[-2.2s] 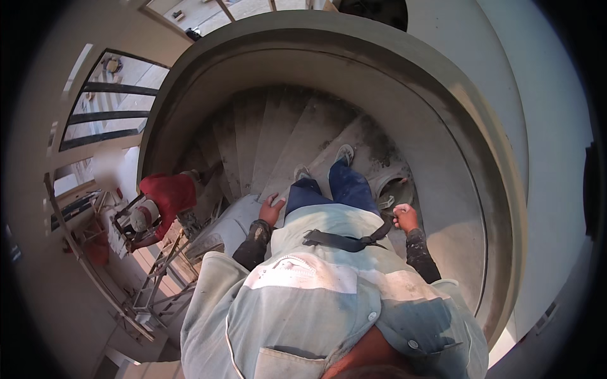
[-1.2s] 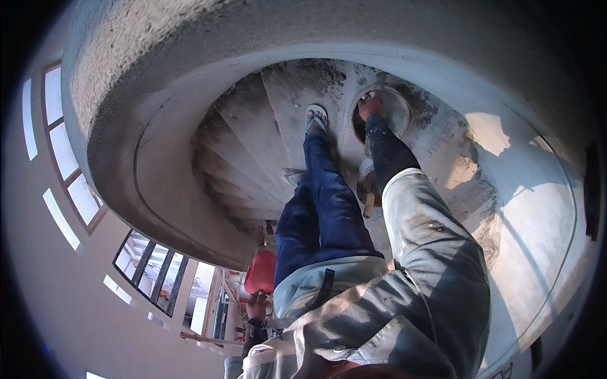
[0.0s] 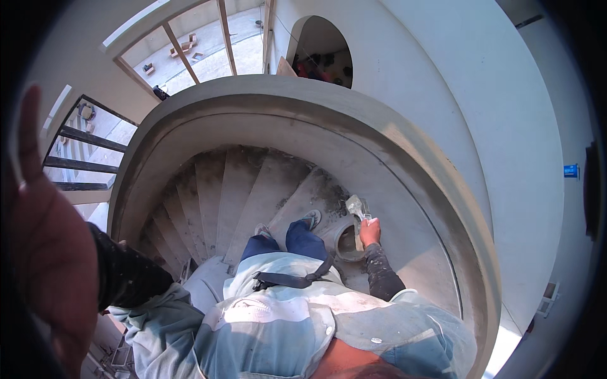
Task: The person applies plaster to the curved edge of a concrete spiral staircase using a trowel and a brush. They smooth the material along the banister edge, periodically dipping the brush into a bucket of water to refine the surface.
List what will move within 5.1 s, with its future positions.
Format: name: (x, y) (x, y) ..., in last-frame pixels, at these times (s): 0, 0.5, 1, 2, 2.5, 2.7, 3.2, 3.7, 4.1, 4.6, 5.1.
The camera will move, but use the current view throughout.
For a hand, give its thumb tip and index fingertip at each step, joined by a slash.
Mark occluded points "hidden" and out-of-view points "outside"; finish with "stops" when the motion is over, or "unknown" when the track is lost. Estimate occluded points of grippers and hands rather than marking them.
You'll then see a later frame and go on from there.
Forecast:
steel plastering trowel: (358, 209) (304, 161) (248, 120) (248, 83) (331, 62) (333, 78) (338, 95) (266, 107) (278, 117) (247, 99) (221, 102)
wide paint brush: (353, 208) (293, 156) (243, 134) (194, 170) (188, 146) (194, 109) (290, 80) (203, 91) (219, 85) (175, 78) (176, 107)
right hand: (364, 219)/(369, 223) (314, 164)/(322, 167) (260, 129)/(268, 127) (265, 74)/(265, 65) (339, 52)/(346, 58) (337, 67)/(343, 75) (345, 84)/(350, 89) (268, 86)/(273, 94) (273, 100)/(280, 107) (249, 79)/(257, 87) (221, 81)/(227, 89)

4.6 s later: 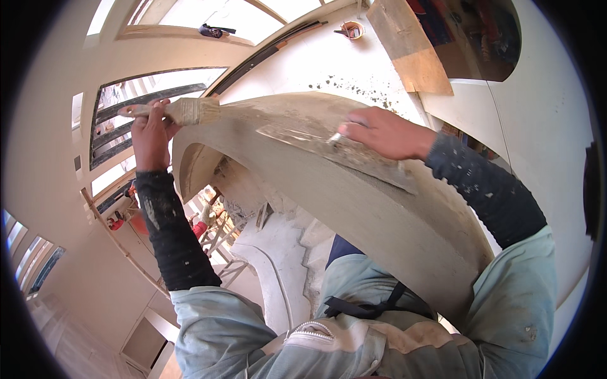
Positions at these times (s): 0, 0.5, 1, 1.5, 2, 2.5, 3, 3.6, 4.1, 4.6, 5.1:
steel plastering trowel: (337, 155) (286, 129) (363, 134) (287, 118) (457, 206) (319, 115) (321, 104) (286, 107) (385, 206) (241, 110) (203, 125)
wide paint brush: (176, 112) (194, 206) (234, 104) (188, 100) (252, 263) (281, 293) (267, 293) (214, 205) (197, 166) (197, 183) (188, 182)
left hand: (158, 102)/(166, 100) (166, 212)/(169, 201) (213, 91)/(223, 92) (193, 99)/(187, 95) (242, 263)/(242, 259) (273, 294)/(273, 291) (259, 295)/(259, 292) (201, 214)/(201, 206) (189, 169)/(188, 161) (190, 195)/(191, 193) (182, 193)/(183, 189)
right hand: (342, 127)/(360, 136) (275, 104)/(295, 110) (368, 119)/(366, 120) (278, 95)/(290, 104) (446, 178)/(440, 178) (306, 100)/(315, 104) (319, 93)/(333, 97) (269, 89)/(308, 73) (402, 252)/(425, 260) (245, 111)/(258, 93) (204, 125)/(213, 110)

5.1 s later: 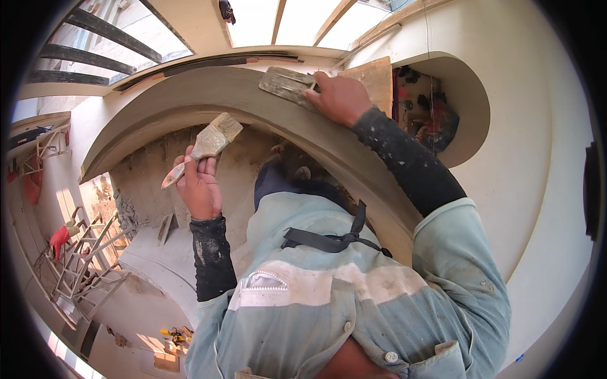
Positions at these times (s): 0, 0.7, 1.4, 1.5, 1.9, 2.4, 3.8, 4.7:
steel plastering trowel: (296, 89) (448, 178) (333, 79) (317, 71) (259, 60) (363, 104) (490, 250) (477, 349)
wide paint brush: (206, 147) (199, 147) (211, 234) (219, 242) (247, 268) (216, 226) (298, 48) (464, 322)
left hand: (187, 159)/(185, 155) (183, 157)/(181, 153) (205, 240)/(203, 239) (214, 249)/(212, 248) (241, 269)/(238, 269) (210, 226)/(207, 224) (283, 30)/(283, 24) (463, 322)/(471, 313)
right hand: (308, 91)/(325, 85) (465, 170)/(466, 182) (336, 63)/(344, 76) (319, 56)/(326, 68) (256, 46)/(264, 57) (367, 89)/(378, 102) (500, 244)/(497, 252) (469, 360)/(468, 358)

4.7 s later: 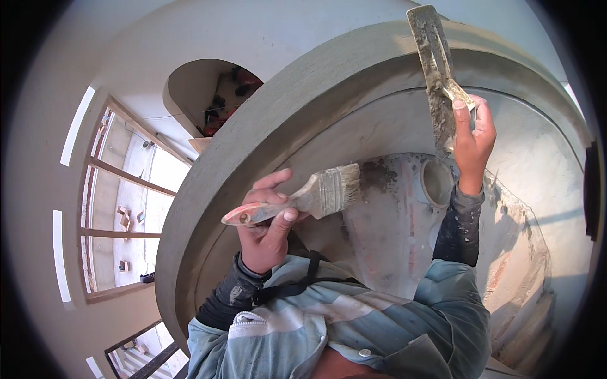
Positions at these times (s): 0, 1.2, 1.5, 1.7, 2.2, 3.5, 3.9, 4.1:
steel plastering trowel: (438, 81) (223, 178) (297, 98) (388, 57) (504, 63) (377, 83) (312, 111) (265, 148)
wide paint brush: (305, 198) (156, 228) (178, 166) (194, 111) (269, 64) (389, 306) (412, 300) (425, 296)
left hand: (293, 211)/(281, 196) (142, 239)/(140, 240) (158, 180)/(157, 179) (175, 115)/(173, 118) (253, 56)/(243, 61) (385, 313)/(378, 315) (412, 305)/(407, 309) (425, 304)/(420, 308)
right hand: (460, 100)/(461, 96) (215, 191)/(215, 189) (302, 102)/(304, 96) (413, 54)/(412, 49) (519, 63)/(518, 58) (363, 72)/(372, 79) (296, 99)/(311, 105) (244, 140)/(262, 142)

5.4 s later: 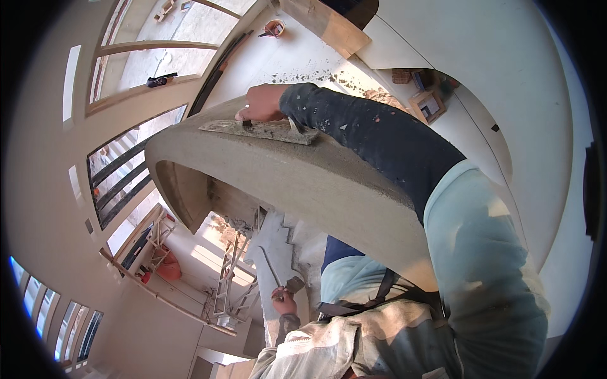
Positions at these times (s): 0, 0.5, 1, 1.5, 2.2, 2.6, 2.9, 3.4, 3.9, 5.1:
steel plastering trowel: (259, 131) (252, 133) (274, 135) (296, 127) (296, 130) (356, 135) (372, 142) (382, 142) (278, 137) (298, 136)
wide paint brush: (290, 287) (292, 287) (291, 285) (291, 281) (286, 279) (284, 275) (246, 262) (293, 107) (178, 80) (193, 88)
left hand: (285, 290)/(281, 288) (285, 293)/(281, 291) (285, 289)/(281, 286) (285, 287)/(280, 285) (279, 282)/(275, 280) (277, 277)/(273, 275) (235, 269)/(233, 265) (277, 113)/(284, 93) (176, 72)/(167, 66) (185, 79)/(182, 78)
right hand: (245, 116)/(265, 110) (232, 120)/(256, 115) (256, 120)/(274, 114) (283, 114)/(298, 107) (285, 115)/(300, 111) (340, 118)/(351, 114) (365, 127)/(373, 120) (381, 127)/(387, 126) (260, 122)/(274, 114) (289, 116)/(303, 110)

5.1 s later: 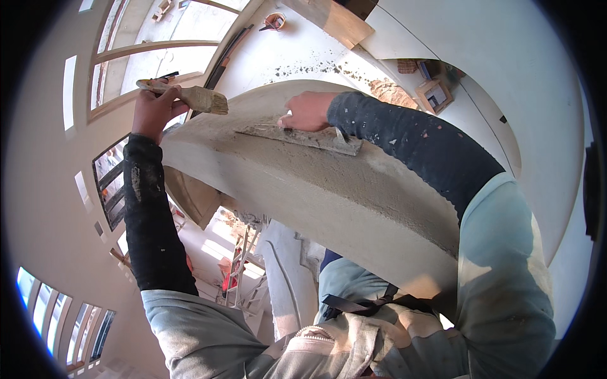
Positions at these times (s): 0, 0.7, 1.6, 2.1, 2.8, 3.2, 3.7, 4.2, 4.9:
steel plastering trowel: (299, 138) (291, 132) (272, 150) (474, 229) (433, 207) (273, 141) (482, 255) (334, 187) (467, 254)
wide paint brush: (188, 97) (203, 101) (153, 153) (204, 199) (226, 112) (194, 227) (277, 249) (299, 256) (273, 230)
left hand: (178, 88)/(176, 87) (196, 111)/(192, 100) (135, 158)/(131, 153) (179, 208)/(174, 196) (200, 120)/(204, 103) (165, 241)/(164, 228) (261, 251)/(258, 248) (287, 260)/(283, 256) (262, 237)/(258, 234)
right hand: (288, 119)/(303, 111) (269, 115)/(287, 111) (249, 130)/(272, 124) (492, 214)/(493, 211) (434, 192)/(450, 190) (263, 126)/(277, 121) (499, 255)/(509, 247) (371, 210)/(399, 194) (479, 281)/(498, 274)

